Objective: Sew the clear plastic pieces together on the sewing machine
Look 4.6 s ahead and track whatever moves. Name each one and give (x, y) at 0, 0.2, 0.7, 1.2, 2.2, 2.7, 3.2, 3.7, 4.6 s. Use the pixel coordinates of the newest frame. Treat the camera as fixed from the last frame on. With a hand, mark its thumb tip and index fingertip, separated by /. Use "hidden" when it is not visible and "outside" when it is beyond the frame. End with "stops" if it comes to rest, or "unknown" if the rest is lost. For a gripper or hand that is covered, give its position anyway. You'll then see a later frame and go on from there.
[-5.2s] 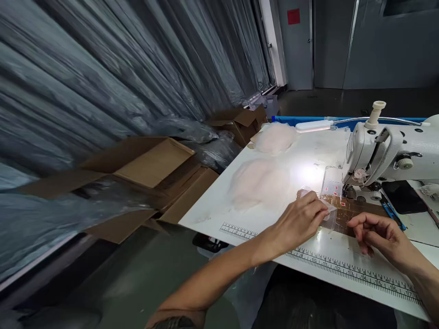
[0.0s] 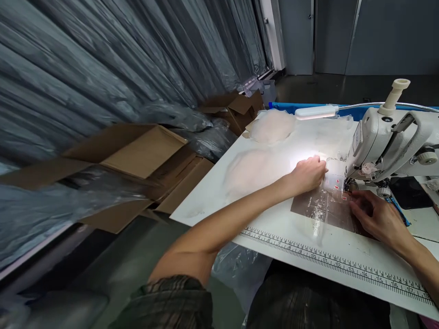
left hand: (321, 173)/(317, 173) (337, 170)/(331, 173) (341, 184)/(343, 187) (342, 203)/(342, 203) (339, 180)/(339, 181) (328, 212)/(326, 214) (334, 202)/(334, 203) (332, 209)/(335, 211) (332, 213)/(337, 213)
right hand: (349, 204)/(348, 197) (359, 200)/(359, 200) (364, 199)/(363, 205) (363, 197)/(361, 202) (340, 204)/(341, 202) (347, 206)/(338, 197) (357, 214)/(344, 209) (351, 226)/(337, 218) (351, 207)/(340, 199)

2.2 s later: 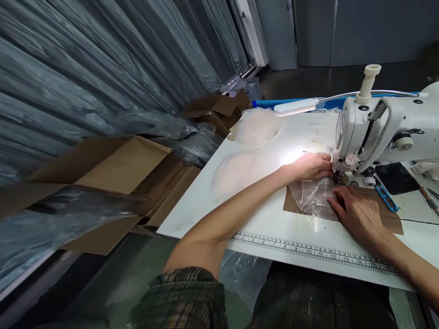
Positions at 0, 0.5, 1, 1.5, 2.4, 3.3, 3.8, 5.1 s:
left hand: (329, 173)/(329, 173) (319, 207)/(318, 208) (324, 196)/(325, 197) (324, 202)/(327, 204) (323, 206)/(329, 206) (325, 205)/(328, 206) (327, 218)/(327, 192) (333, 197)/(328, 188)
right hand: (332, 197)/(332, 195) (339, 198)/(329, 190) (348, 205)/(335, 202) (344, 217)/(329, 211) (342, 199)/(331, 192) (349, 206)/(334, 203) (346, 207)/(333, 204) (346, 204)/(333, 201)

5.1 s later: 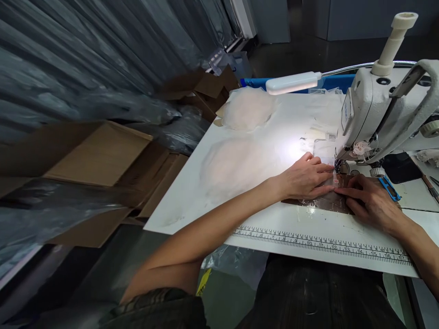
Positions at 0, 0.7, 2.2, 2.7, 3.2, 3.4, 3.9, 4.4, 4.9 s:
left hand: (334, 188)/(328, 178) (328, 183)/(332, 171) (325, 193)/(328, 192) (325, 186)/(324, 191) (324, 187)/(324, 191) (325, 188)/(326, 193) (323, 192)/(324, 192) (322, 195)/(327, 191) (323, 195)/(330, 186)
right hand: (347, 195)/(333, 191) (346, 189)/(333, 183) (348, 189)/(333, 182) (348, 189)/(334, 181) (348, 190)/(333, 181) (348, 189)/(334, 181) (347, 191)/(334, 182) (345, 189)/(334, 180) (344, 186)/(336, 175)

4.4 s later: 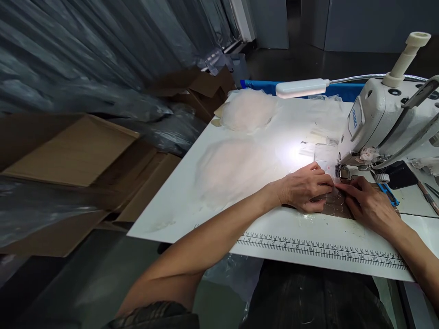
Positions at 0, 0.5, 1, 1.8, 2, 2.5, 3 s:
translucent plastic piece: (324, 186) (323, 187) (322, 187) (319, 187) (320, 188) (314, 185) (314, 183)
left hand: (324, 199)/(328, 196) (325, 199)/(331, 190) (328, 198)/(331, 183) (331, 199)/(333, 175) (332, 199)/(332, 173) (331, 197)/(335, 170) (332, 198)/(335, 168)
right hand: (347, 194)/(335, 185) (345, 190)/(336, 180) (343, 189)/(337, 180) (351, 166)/(355, 186) (349, 177)/(353, 183) (358, 179)/(363, 184) (371, 182)/(368, 186)

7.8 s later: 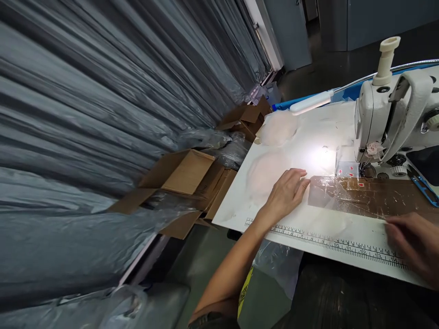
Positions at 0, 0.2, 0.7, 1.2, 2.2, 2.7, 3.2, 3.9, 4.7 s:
translucent plastic piece: (325, 203) (331, 202) (340, 194) (345, 195) (358, 208) (348, 184) (344, 188) (345, 189) (338, 184)
left hand: (310, 181)/(310, 176) (324, 190)/(318, 182) (344, 182)/(328, 180) (327, 194)/(326, 187) (343, 197)/(353, 193) (355, 148)/(355, 139) (341, 163)/(347, 164) (359, 198)/(355, 173) (352, 186)/(354, 186)
right hand: (384, 232)/(375, 221) (348, 240)/(338, 234) (342, 212)/(339, 174) (367, 193)/(370, 194) unknown

